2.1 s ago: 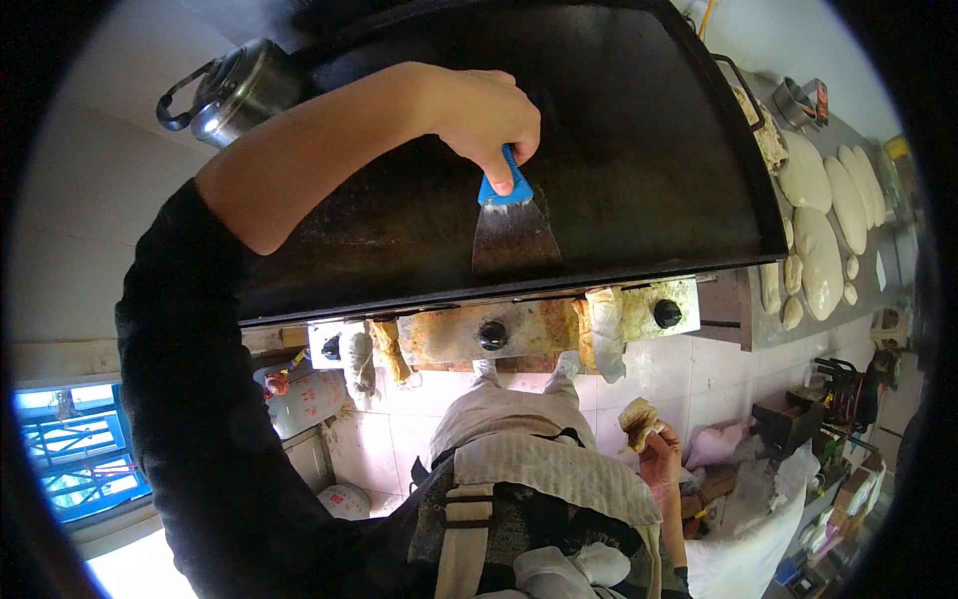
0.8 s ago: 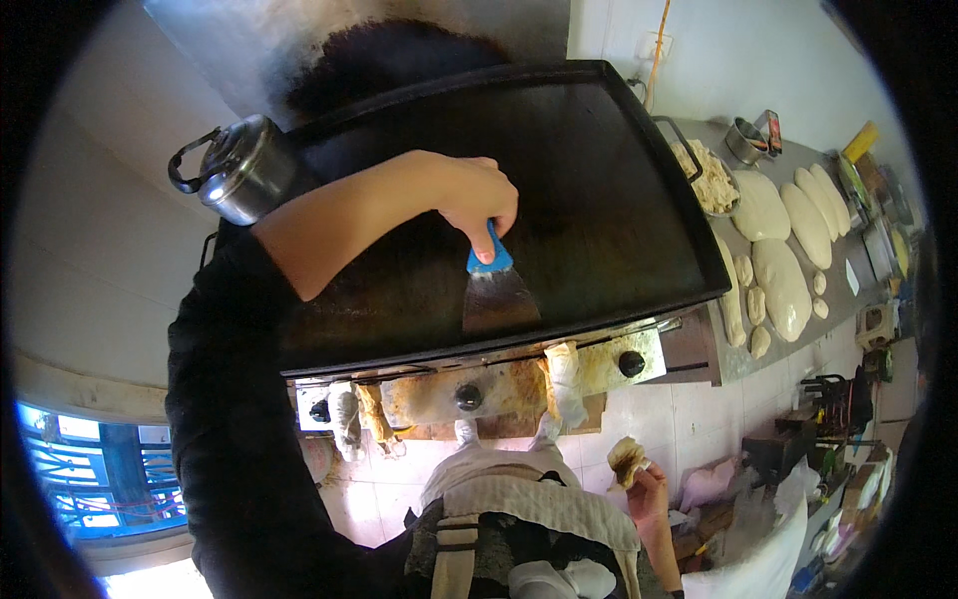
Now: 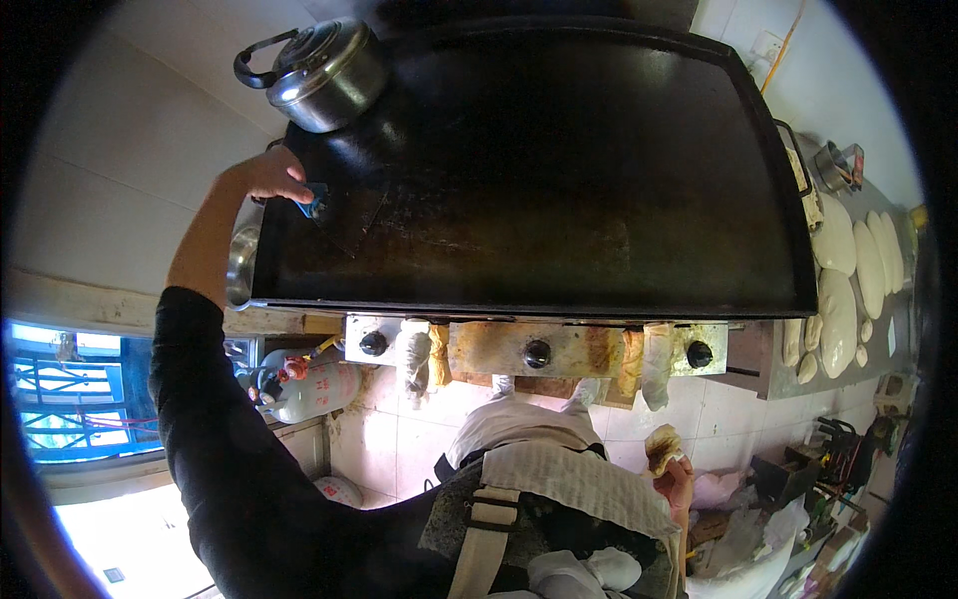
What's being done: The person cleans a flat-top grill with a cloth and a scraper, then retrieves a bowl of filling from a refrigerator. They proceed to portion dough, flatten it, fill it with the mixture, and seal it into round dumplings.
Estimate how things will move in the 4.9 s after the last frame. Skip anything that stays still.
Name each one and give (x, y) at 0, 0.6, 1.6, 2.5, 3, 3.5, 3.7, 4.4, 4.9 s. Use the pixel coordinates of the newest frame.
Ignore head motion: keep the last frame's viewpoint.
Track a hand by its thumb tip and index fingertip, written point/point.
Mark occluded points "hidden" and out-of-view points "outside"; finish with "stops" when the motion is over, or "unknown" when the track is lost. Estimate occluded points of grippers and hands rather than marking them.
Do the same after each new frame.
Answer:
blue-handled metal scraper: (332, 210) (521, 238) (315, 236) (542, 220) (715, 237) (655, 217) (557, 240) (362, 440) (368, 417)
stained wiping cloth: (663, 448) (656, 448) (629, 429) (653, 450) (678, 458) (747, 422) (818, 346) (658, 258) (376, 240)
left hand: (314, 199)/(299, 185) (517, 223)/(520, 197) (295, 227)/(284, 206) (533, 188)/(528, 149) (719, 214)/(714, 182) (656, 196)/(628, 154) (525, 216)/(495, 189) (355, 458)/(364, 464) (358, 444)/(365, 442)
right hand: (667, 466)/(669, 455) (664, 461)/(666, 446) (635, 446)/(633, 445) (659, 466)/(661, 455) (681, 473)/(685, 464) (756, 436)/(757, 420) (829, 363)/(835, 335) (670, 274)/(668, 254) (390, 246)/(388, 233)

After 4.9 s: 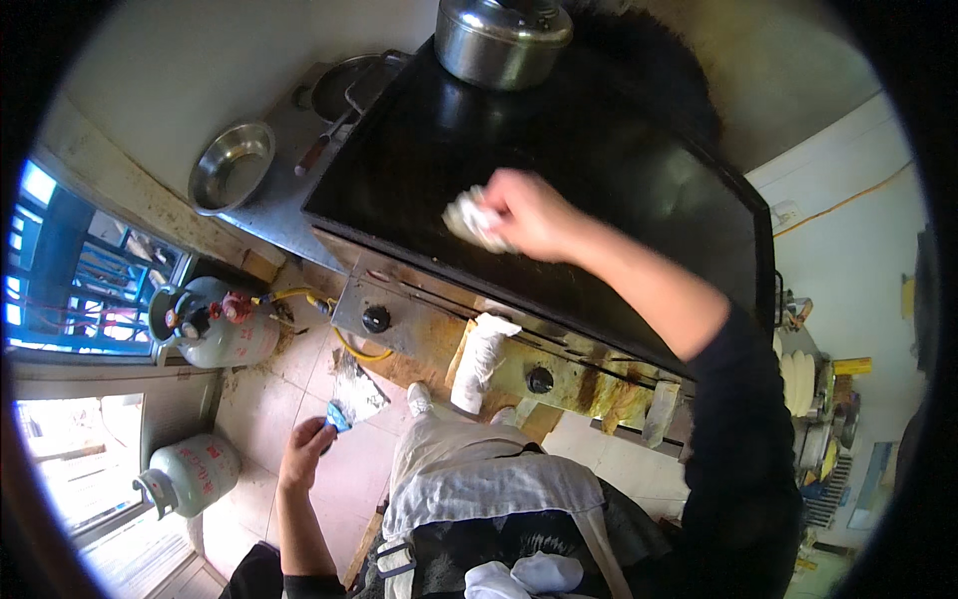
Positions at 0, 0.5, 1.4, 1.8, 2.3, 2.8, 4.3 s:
blue-handled metal scraper: (349, 400) (348, 405) (351, 428) (458, 459) (484, 484) (440, 462) (654, 467)
stained wiping cloth: (474, 219) (517, 205) (416, 230) (676, 345) (672, 314) (454, 201) (668, 373)
left hand: (332, 429)/(336, 428) (334, 435)/(338, 437) (344, 458)/(350, 456) (455, 489)/(459, 487) (484, 512)/(488, 510) (439, 490)/(444, 490) (643, 486)/(640, 485)
right hand: (491, 233)/(490, 218) (527, 209)/(525, 196) (424, 237)/(410, 237) (685, 349)/(680, 354) (675, 305)/(673, 300) (446, 203)/(447, 188) (678, 374)/(676, 368)

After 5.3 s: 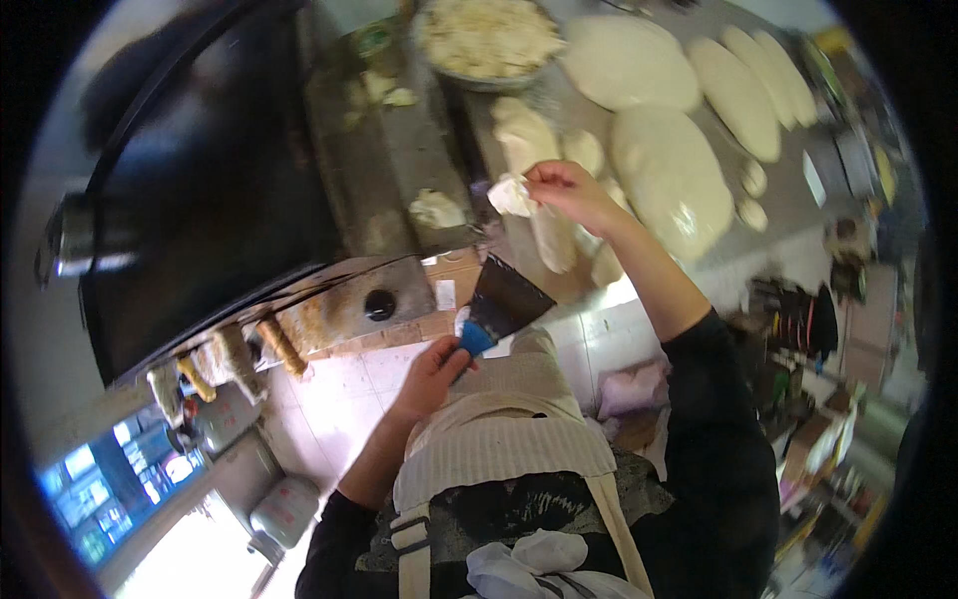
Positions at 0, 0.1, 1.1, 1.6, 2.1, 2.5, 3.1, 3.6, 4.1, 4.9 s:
blue-handled metal scraper: (495, 310) (553, 318) (803, 376) (841, 339) (831, 342) (825, 345) (822, 336) (815, 315) (828, 275) (589, 310)
crumpled white tissue: (510, 195) (611, 249) (798, 366) (835, 335) (824, 346) (816, 352) (781, 361) hidden hidden hidden
left hand: (466, 354)/(473, 355) (500, 348)/(503, 349) (792, 361)/(785, 353) (834, 326)/(828, 321) (826, 332)/(823, 328) (821, 336)/(818, 332) (818, 326)/(815, 324) (805, 315)/(800, 316) (811, 289)/(802, 295) (655, 418)/(637, 420)
right hand: (525, 190)/(524, 193) (622, 244)/(622, 247) (799, 367)/(797, 359) (836, 336)/(833, 339) (825, 346)/(823, 349) (817, 351)/(815, 355) (781, 362)/(782, 366) (788, 341)/(783, 342) (813, 292)/(810, 291) (606, 301)/(599, 307)

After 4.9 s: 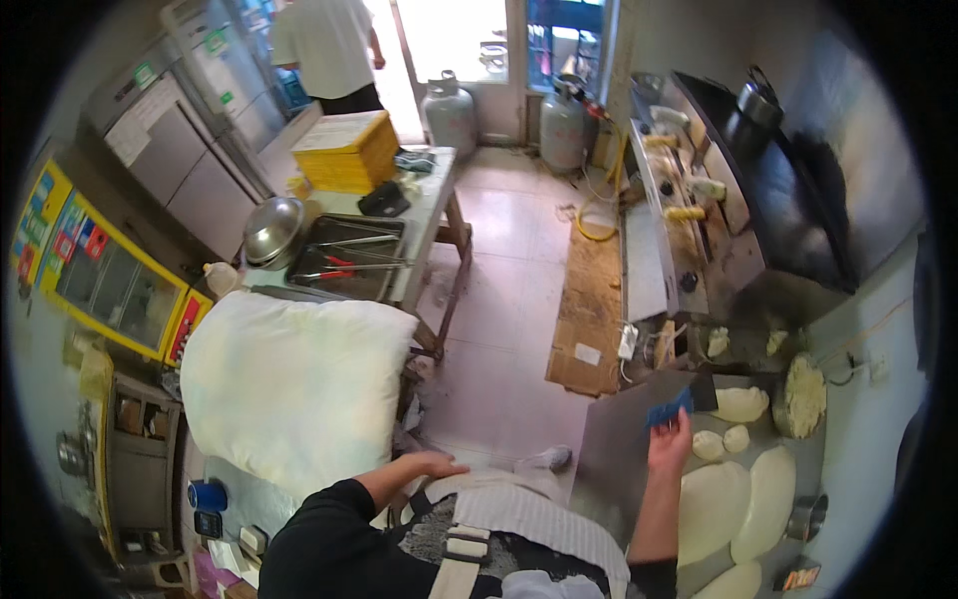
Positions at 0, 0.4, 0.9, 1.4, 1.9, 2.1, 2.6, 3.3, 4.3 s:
blue-handled metal scraper: (683, 401) (721, 354) (738, 343) stops
small dough ball: (644, 598) (644, 598) (644, 598) (644, 598) (636, 592) (655, 594) (714, 567) stops
left hand: (466, 472)/(457, 457) (518, 395)/(518, 380) (571, 308)/(576, 305) (671, 435)/(695, 425) (663, 457)/(677, 451) (662, 453)/(674, 451) (681, 416)/(700, 391) (711, 423)/(732, 391) (723, 422)/(732, 394)
right hand: (678, 419)/(672, 415) (716, 354)/(713, 356) (713, 349)/(713, 352) (656, 512)/(672, 511) (641, 585)/(649, 596) (658, 594)/outside (712, 568)/(720, 571) (742, 392)/(763, 406) (724, 419)/(731, 402)

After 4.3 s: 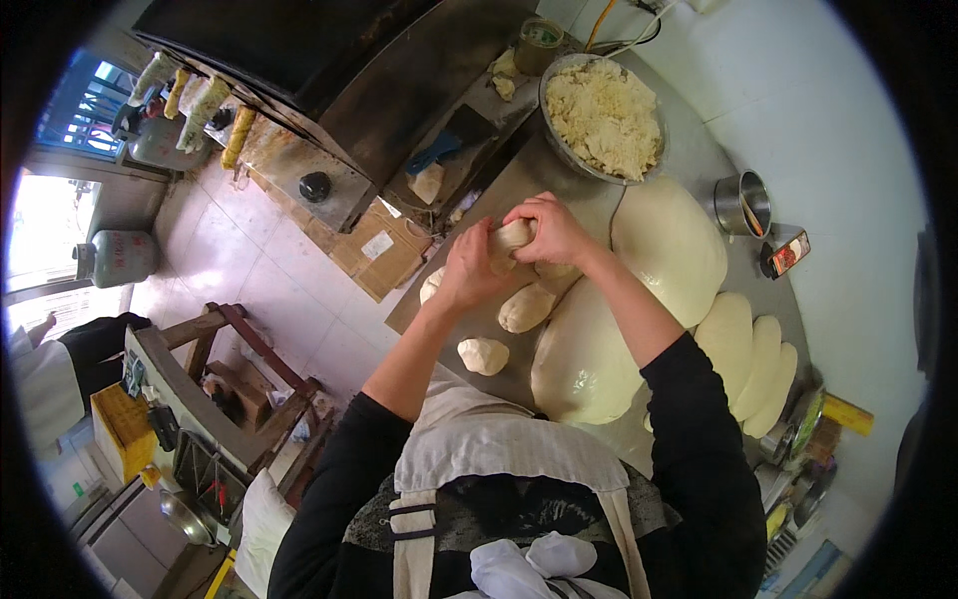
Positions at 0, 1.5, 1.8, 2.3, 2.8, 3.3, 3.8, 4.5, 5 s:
long dough log: (482, 258) (473, 271) (481, 267) (472, 259) (483, 253) (485, 250) (468, 277) (469, 270) (464, 283)
small torn dough piece: hidden (656, 459) (605, 441) (625, 435) stops
left hand: (516, 269)/(495, 224) (508, 249)/(505, 208) (497, 266)/(509, 220) (497, 240)/(494, 205) (471, 284)/(454, 243) (468, 304)/(444, 264) (493, 283)/(469, 253) (501, 264)/(487, 246) (515, 285)/(494, 254)
right hand: (516, 256)/(506, 225) (673, 449)/(680, 437) (604, 434)/(623, 430) (638, 418)/(657, 418) (656, 405)/(660, 398) (534, 208)/(544, 180) (523, 244)/(500, 226) (524, 252)/(501, 212) (520, 269)/(514, 238)

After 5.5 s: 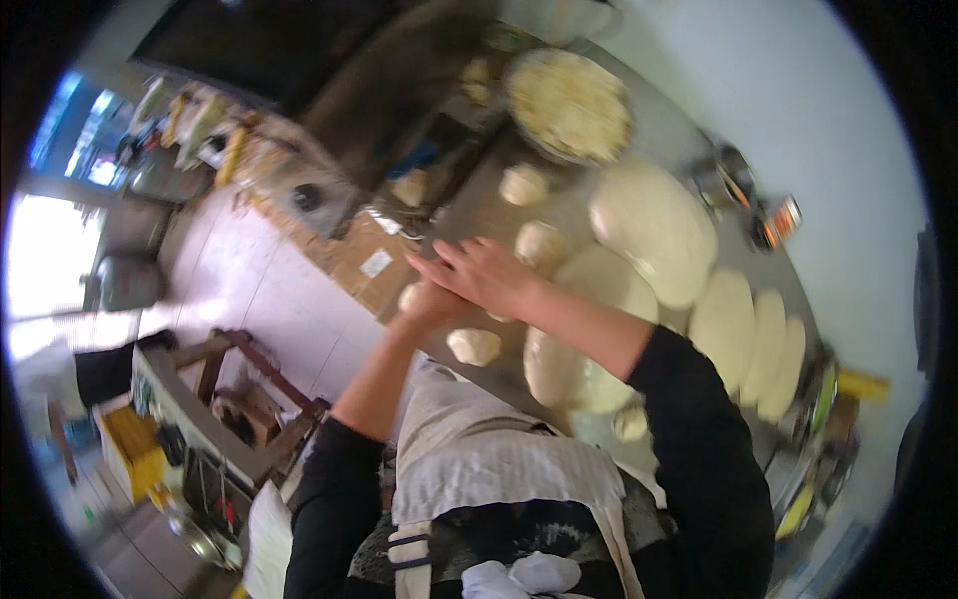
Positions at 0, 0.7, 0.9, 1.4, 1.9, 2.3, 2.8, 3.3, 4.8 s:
long dough log: (419, 297) (425, 296) (435, 288) (446, 289) (446, 289) (446, 289) (446, 289) (446, 289) hidden
small torn dough piece: (497, 226) (451, 208) (493, 234) (500, 230) (500, 230) (500, 230) (500, 230) (500, 230) hidden
left hand: (481, 291)/(476, 269) (479, 283)/(468, 259) (467, 288)/(459, 260) (414, 314)/(395, 294) (395, 349)/(380, 328) (397, 361)/(383, 343) (390, 352)/(383, 342) (258, 386)/(261, 386) (105, 373)/(108, 376)
right hand: (460, 277)/(428, 257) (459, 250)/(467, 217) (503, 235)/(500, 216) (749, 249)/(757, 247) (770, 214)/(798, 227) (758, 234)/(789, 216) (733, 293)/(756, 267) (381, 335)/(386, 328) (113, 263)/(115, 257)

